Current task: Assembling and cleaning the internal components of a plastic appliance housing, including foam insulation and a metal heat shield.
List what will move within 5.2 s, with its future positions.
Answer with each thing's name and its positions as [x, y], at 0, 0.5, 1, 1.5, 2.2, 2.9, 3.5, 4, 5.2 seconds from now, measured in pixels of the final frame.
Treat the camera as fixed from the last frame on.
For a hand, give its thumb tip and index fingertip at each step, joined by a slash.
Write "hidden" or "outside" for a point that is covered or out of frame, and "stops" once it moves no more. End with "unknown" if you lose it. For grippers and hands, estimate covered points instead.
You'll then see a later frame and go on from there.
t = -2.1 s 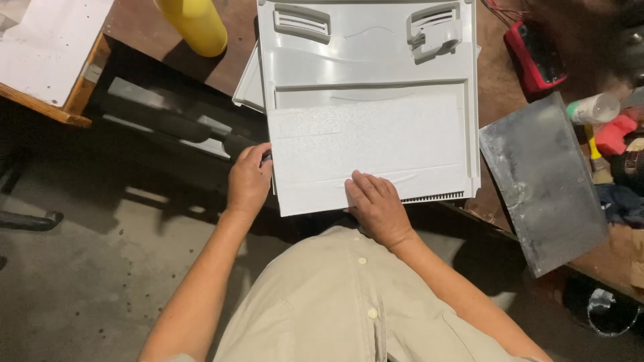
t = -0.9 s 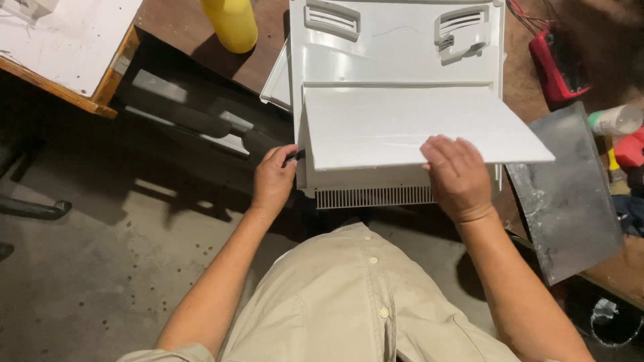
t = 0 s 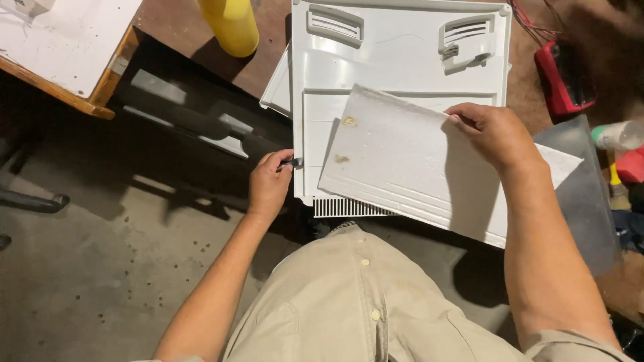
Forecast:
white foam insulation sheet: [438, 166] [419, 187] [423, 187] [416, 178] [424, 182] [520, 76] [421, 158] [438, 128] [438, 65]
left hand: [285, 166]/[292, 152] [286, 171]/[292, 157] [288, 170]/[291, 157] [288, 170]/[290, 155] [288, 170]/[289, 154] [287, 170]/[288, 154] [296, 169]/[292, 152] [347, 161]/[360, 152] [337, 74]/[339, 80]
right hand: [454, 119]/[451, 118] [439, 209]/[436, 207] [444, 211]/[438, 211] [438, 213]/[441, 195] [448, 204]/[449, 198] [614, 87]/[608, 85] [421, 193]/[417, 192] [491, 181]/[453, 171] [452, 212]/[443, 191]

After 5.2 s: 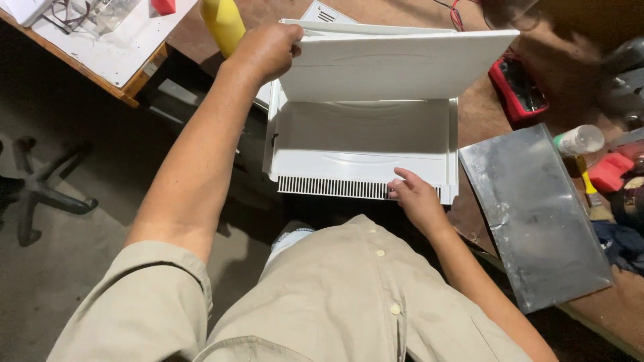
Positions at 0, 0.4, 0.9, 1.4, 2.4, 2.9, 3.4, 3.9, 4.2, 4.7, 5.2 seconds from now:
white foam insulation sheet: [387, 65] [383, 72] [382, 137] [369, 146] [358, 141] [346, 136] [346, 136] [346, 136] [346, 136] [346, 136] hidden
shiny metal heat shield: [533, 216] [533, 216] [533, 216] [533, 216] [533, 216] [533, 216] [535, 218] [438, 159] [527, 110] [375, 126] [367, 134]
left hand: [285, 49]/[287, 54] [281, 62]/[287, 66] [281, 168]/[289, 143] [264, 141]/[266, 139] [268, 148]/[266, 139] [262, 142]/[262, 136] [259, 140]/[259, 136] [261, 146]/[261, 138] [266, 148]/[266, 142] stops
right hand: [394, 180]/[392, 168] [389, 174]/[395, 168] [451, 167]/[452, 176] [426, 184]/[425, 191] [382, 171]/[397, 151] [517, 264]/[492, 262] [547, 269]/[537, 266] [486, 199]/[481, 196] [513, 161]/[510, 147] [349, 168]/[337, 156] [335, 176]/[323, 164]

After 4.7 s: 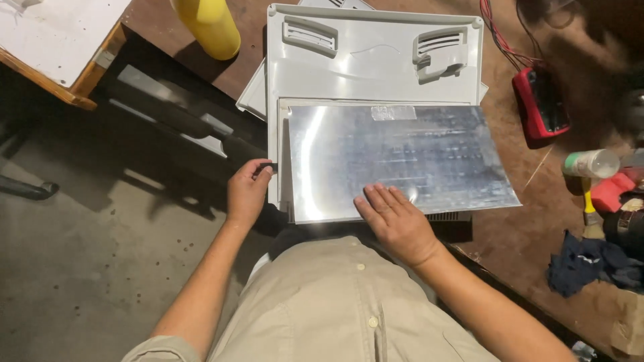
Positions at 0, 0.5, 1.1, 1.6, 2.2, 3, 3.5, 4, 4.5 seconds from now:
shiny metal heat shield: [397, 161] [383, 158] [381, 163] [372, 164] [372, 161] [382, 158] [383, 155] [382, 155] [375, 158]
left hand: [268, 171]/[269, 163] [271, 172]/[269, 162] [295, 160]/[284, 146] [285, 155]/[275, 145] [292, 157]/[277, 140] [283, 154]/[274, 141] [282, 151]/[274, 140] [287, 151]/[273, 133] [298, 108]/[294, 118]
right hand: [370, 214]/[356, 201] [348, 208]/[336, 196] [453, 160]/[472, 149] [459, 157]/[478, 143] [452, 156]/[468, 144] [455, 150]/[472, 134] [454, 152]/[470, 135] [451, 149]/[467, 137] [401, 105]/[402, 99]

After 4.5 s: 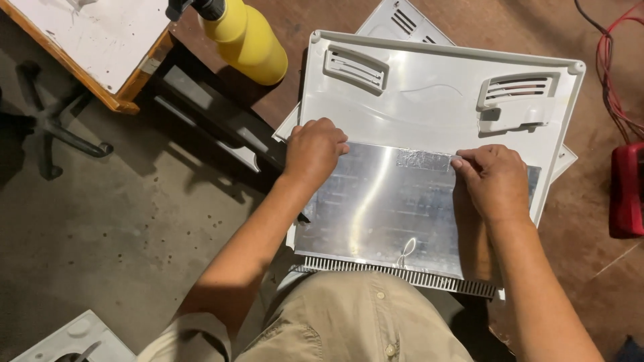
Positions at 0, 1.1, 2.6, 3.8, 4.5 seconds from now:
left hand: [337, 145]/[331, 156] [327, 162]/[313, 143] [328, 143]/[312, 134] [347, 157]/[340, 125] [363, 208]/[361, 178]
right hand: [457, 163]/[460, 155] [458, 168]/[465, 160] [462, 166]/[463, 161] [481, 175]/[487, 164] [522, 220]/[545, 202]

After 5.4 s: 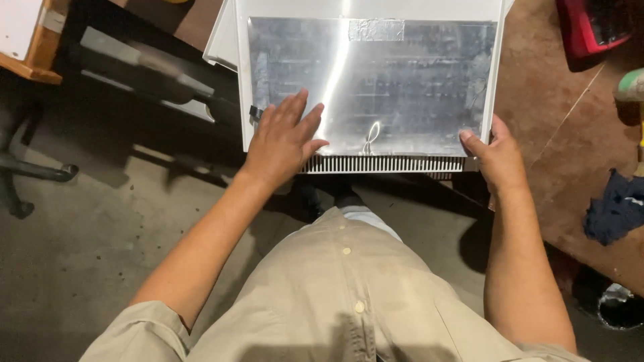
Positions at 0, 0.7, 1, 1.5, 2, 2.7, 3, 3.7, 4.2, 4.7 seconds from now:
shiny metal heat shield: [367, 88] [369, 85] [367, 84] [359, 91] [369, 87] [380, 95] [381, 91] [381, 85] [403, 85] [241, 72]
left hand: [326, 140]/[320, 102] [322, 57]/[302, 15] [317, 56]/[300, 18] [313, 58]/[299, 25] [269, 35]/[265, 28] [267, 35]/[248, 31] [268, 38]/[253, 38] [258, 34]/[249, 30] [266, 18]/[262, 28] [116, 54]/[142, 76]
right hand: [465, 131]/[478, 112] [426, 68]/[453, 33] [440, 48]/[469, 13] [447, 47]/[465, 30] [471, 36]/[471, 30] [473, 47]/[489, 41] [471, 40]/[487, 34] [490, 35]/[498, 32] [537, 34]/[533, 40] [464, 44]/[460, 51]

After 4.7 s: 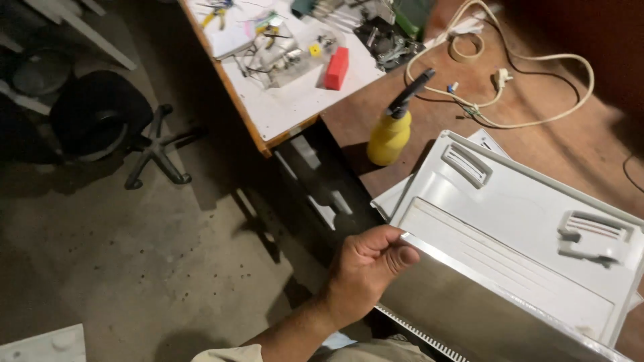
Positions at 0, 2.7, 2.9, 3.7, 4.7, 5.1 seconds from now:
shiny metal heat shield: [493, 317] [55, 68] outside outside [27, 333] outside
yellow and black pliers: [268, 31] outside [159, 75] [64, 168] [144, 324] outside
left hand: [413, 254]/[408, 262] [0, 47]/[5, 54] outside [39, 165]/[51, 175] [111, 314]/[125, 318] outside
right hand: [592, 323]/[585, 325] outside [169, 76]/[175, 83] [70, 184]/[77, 169] [142, 330]/[148, 319] outside

